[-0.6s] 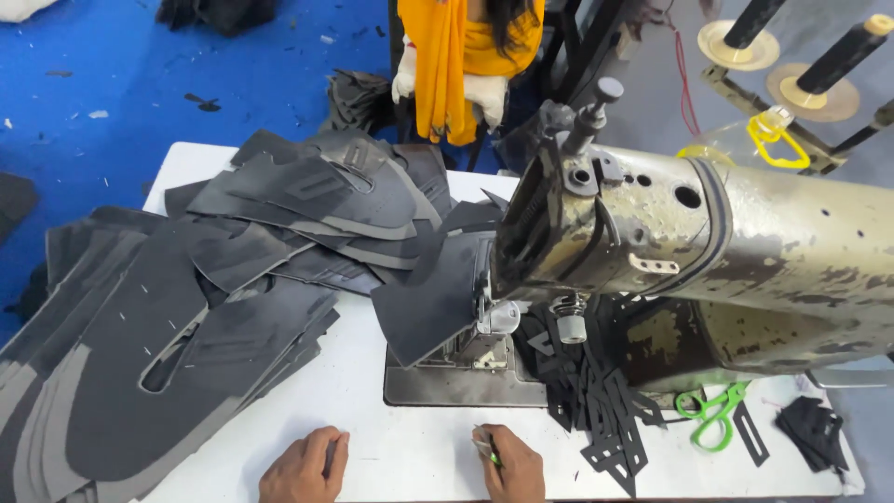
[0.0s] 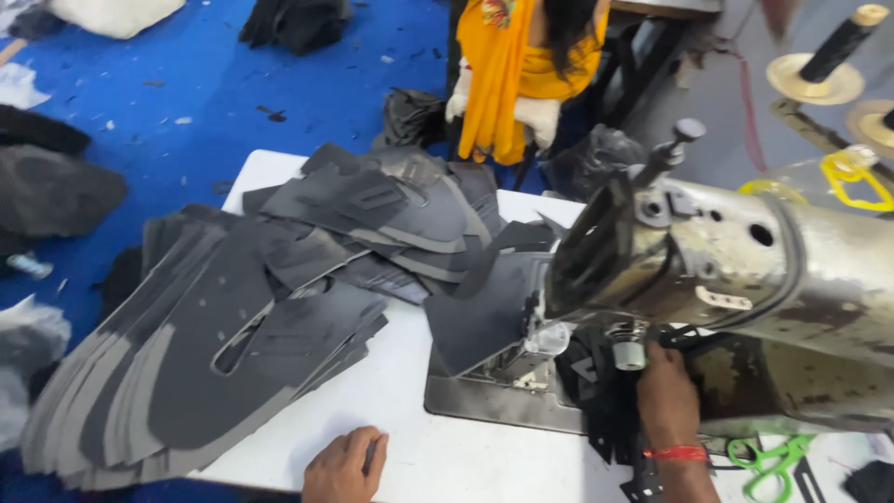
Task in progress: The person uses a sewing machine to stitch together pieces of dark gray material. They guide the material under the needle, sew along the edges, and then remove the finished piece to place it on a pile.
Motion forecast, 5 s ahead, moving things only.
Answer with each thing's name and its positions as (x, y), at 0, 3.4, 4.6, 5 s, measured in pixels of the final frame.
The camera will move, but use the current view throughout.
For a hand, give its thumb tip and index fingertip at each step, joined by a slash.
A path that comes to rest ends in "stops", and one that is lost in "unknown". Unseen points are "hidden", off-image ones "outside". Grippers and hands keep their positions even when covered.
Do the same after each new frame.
green-handled thread snips: hidden outside (621, 499) (607, 498)
dark gray shoe upper: hidden (579, 463) (559, 453) (559, 447)
black slotted trim piece: hidden (586, 487) (543, 460) (543, 455)
left hand: (381, 440)/(373, 431) (548, 472)/(558, 429) (538, 459)/(537, 440) (538, 455)/(530, 426)
right hand: (650, 369)/(647, 347) outside/(596, 501) (584, 489)/(579, 464) (570, 485)/(570, 464)

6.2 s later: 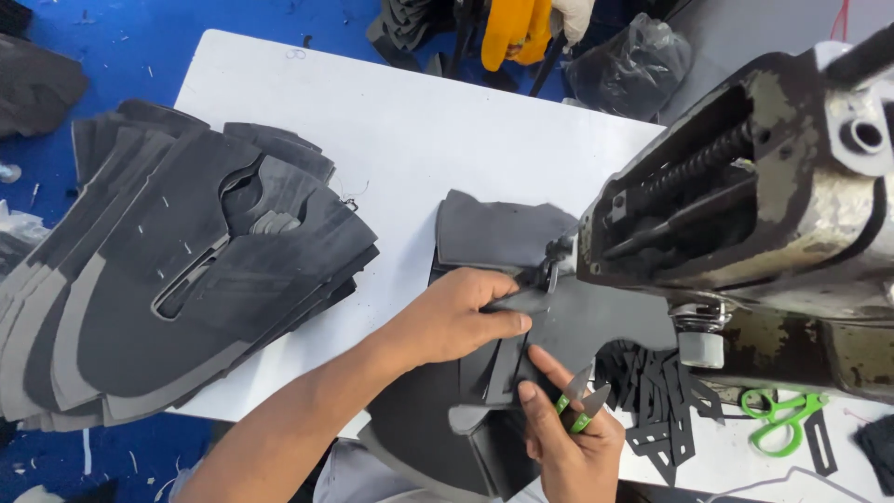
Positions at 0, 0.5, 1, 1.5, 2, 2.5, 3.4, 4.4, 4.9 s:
green-handled thread snips: (581, 400) (591, 355) (591, 355) (598, 328) (535, 422) (497, 478) hidden (434, 405) (611, 391)
dark gray shoe upper: (496, 233) (496, 233) (496, 233) (496, 233) (496, 233) (368, 200) (339, 132) (457, 145) (457, 145)
dark gray shoe upper: (510, 370) (493, 369) (495, 354) (499, 321) (526, 296) (535, 319) (535, 319) (535, 319) (547, 350)
black slotted trim piece: (508, 356) (517, 326) (520, 303) (531, 273) (499, 251) (503, 275) (503, 275) (503, 275) (525, 332)
left hand: (525, 323)/(507, 326) (530, 305)/(509, 260) (536, 318)/(520, 238) (523, 289)/(535, 219) (512, 278)/(468, 248) (431, 232)/(431, 219) (390, 245)/(420, 218) (499, 234)/(504, 178) (545, 377)/(521, 289)
right hand: (526, 391)/(536, 355) (541, 349)/(541, 326) (541, 344)/(570, 338) (552, 310)/(576, 311) unknown

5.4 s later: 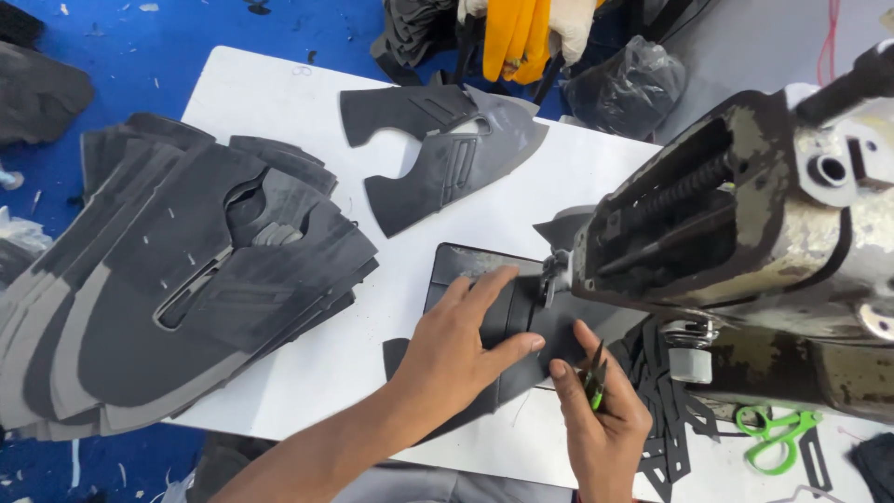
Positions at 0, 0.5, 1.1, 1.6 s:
green-handled thread snips: (594, 380) (600, 331) (597, 417) (597, 375)
dark gray shoe upper: (538, 328) (533, 302) (486, 339) (490, 347)
black slotted trim piece: (521, 310) (536, 267) (529, 340) (536, 326)
left hand: (537, 343)/(511, 267) (521, 281)/(513, 224) (538, 399)/(539, 408) (507, 322)/(512, 267)
right hand: (556, 366)/(580, 329) (570, 313)/(573, 301) (576, 401)/(609, 345) (553, 361)/(574, 324)

